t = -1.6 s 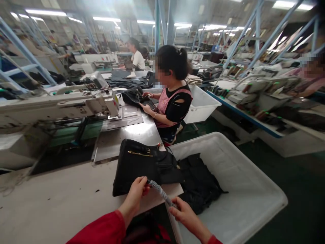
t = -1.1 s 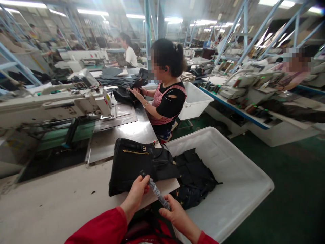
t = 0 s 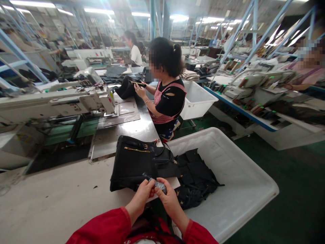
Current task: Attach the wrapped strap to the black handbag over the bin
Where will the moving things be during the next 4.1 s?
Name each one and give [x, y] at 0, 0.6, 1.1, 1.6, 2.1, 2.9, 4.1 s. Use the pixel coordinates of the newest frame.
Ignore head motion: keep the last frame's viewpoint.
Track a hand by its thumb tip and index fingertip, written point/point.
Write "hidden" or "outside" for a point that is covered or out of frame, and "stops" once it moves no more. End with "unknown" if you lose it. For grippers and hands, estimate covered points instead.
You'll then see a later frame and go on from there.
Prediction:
plastic-wrapped handle strap: [159, 185] [168, 183] [173, 182] [172, 173] [175, 183] [163, 172] [175, 151]
left hand: [156, 180]/[156, 184] [167, 206]/[169, 201] [159, 199]/[161, 201] [156, 189]/[153, 192] [169, 208]/[173, 203] [157, 169]/[162, 166] [163, 149]/[163, 150]
right hand: [157, 188]/[158, 180] [170, 171]/[169, 168] [172, 168]/[172, 168] [170, 170]/[168, 167] [174, 163]/[174, 160] [163, 171]/[161, 167] [169, 160]/[169, 160]

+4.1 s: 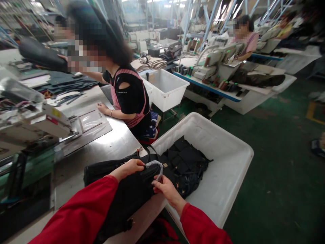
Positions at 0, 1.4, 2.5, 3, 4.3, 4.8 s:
plastic-wrapped handle strap: [159, 165] [157, 164] [157, 164] [157, 165] [153, 168] [153, 168]
left hand: [144, 168]/[145, 168] [141, 163]/[143, 164] [142, 164]/[143, 165] [141, 164]/[143, 164] [136, 168]/[138, 167] [140, 171]/[140, 168]

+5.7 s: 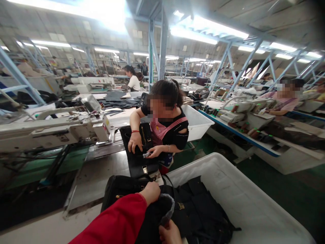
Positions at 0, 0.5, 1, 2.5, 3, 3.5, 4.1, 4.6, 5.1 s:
plastic-wrapped handle strap: [173, 202] [167, 200] [167, 200] [173, 199] [172, 195] [172, 197] [173, 198] [172, 198] [170, 214]
left hand: [157, 197]/[157, 194] [152, 192]/[153, 192] [151, 191]/[152, 191] [158, 195]/[158, 191] [159, 195]/[159, 191] [160, 195]/[159, 191] [159, 195]/[159, 192] [158, 194]/[157, 192] [154, 195]/[156, 188]

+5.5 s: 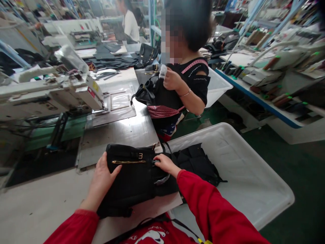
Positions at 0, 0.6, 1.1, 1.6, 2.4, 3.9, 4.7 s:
plastic-wrapped handle strap: [165, 178] [163, 177] [164, 163] [164, 164] [164, 167] [169, 172] [166, 169]
black handbag with gold zipper: [135, 179] [135, 179] [135, 179] [135, 179] [135, 179] [135, 179] [140, 185]
right hand: [156, 163]/[154, 160] [154, 164]/[152, 159] [163, 187]/[162, 180] [161, 183]/[158, 182] [156, 187]/[158, 187] [165, 192]/[166, 193] [156, 185]/[157, 185]

